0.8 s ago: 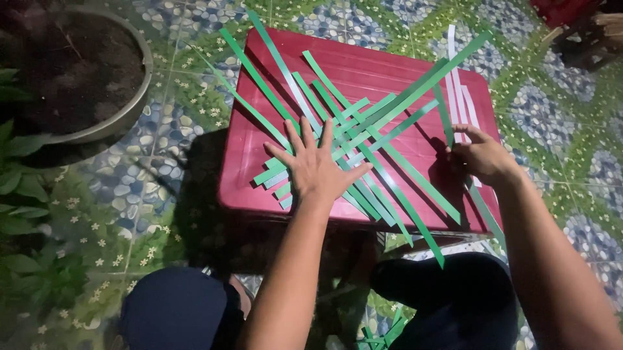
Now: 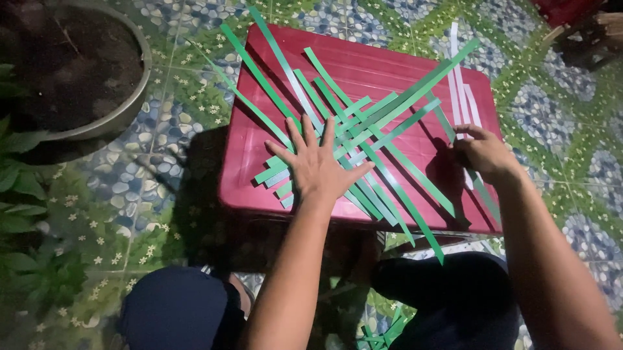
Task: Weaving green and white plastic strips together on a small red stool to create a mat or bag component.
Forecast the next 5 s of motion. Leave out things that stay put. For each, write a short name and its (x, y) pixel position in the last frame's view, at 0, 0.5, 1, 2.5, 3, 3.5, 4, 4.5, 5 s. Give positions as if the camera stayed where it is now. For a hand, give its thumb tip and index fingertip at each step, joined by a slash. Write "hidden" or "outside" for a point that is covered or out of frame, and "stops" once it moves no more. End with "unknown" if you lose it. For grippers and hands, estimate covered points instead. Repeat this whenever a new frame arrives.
long dark green plastic strip: (470, 172) (515, 183) (527, 196) (487, 214) (504, 208) (476, 203) (465, 194) stops
left hand: (375, 163)/(331, 113) (372, 157)/(331, 115) (385, 126)/(389, 106) (386, 139)/(378, 122) (386, 134)/(379, 119) (391, 133)/(379, 117) (394, 135)/(380, 115) (396, 134)/(378, 113) (397, 133)/(371, 109)
right hand: (461, 142)/(451, 133) (448, 140)/(442, 122) (439, 161)/(430, 147) (414, 156)/(408, 142) (407, 151)/(403, 138) (406, 146)/(405, 137) (406, 138)/(406, 131) stops

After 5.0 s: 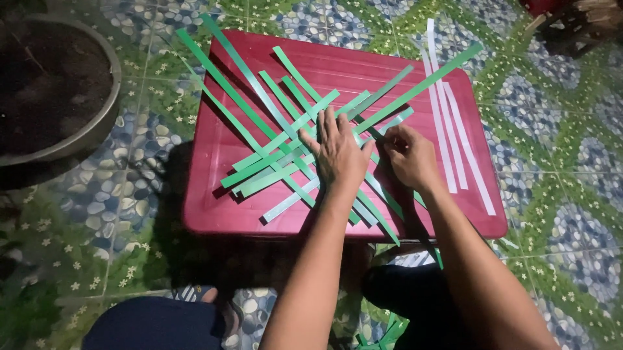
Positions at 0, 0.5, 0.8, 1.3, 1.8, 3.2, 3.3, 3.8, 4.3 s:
long dark green plastic strip: (450, 202) (456, 199) (464, 204) (456, 199) (448, 195) (416, 171) (414, 170) (408, 163) (403, 157)
left hand: (372, 141)/(344, 117) (373, 139)/(345, 117) (369, 139)/(344, 116) (355, 136)/(343, 114) (346, 139)/(344, 114) (364, 132)/(321, 115) (364, 132)/(321, 115) (362, 131)/(323, 110) (362, 129)/(330, 111)
right hand: (387, 148)/(383, 137) (386, 138)/(384, 130) (384, 132)/(378, 126) (393, 125)/(386, 121) (373, 133)/(377, 121) (392, 154)/(388, 140) (391, 150)/(386, 136) (383, 144)/(375, 132) (377, 139)/(372, 125)

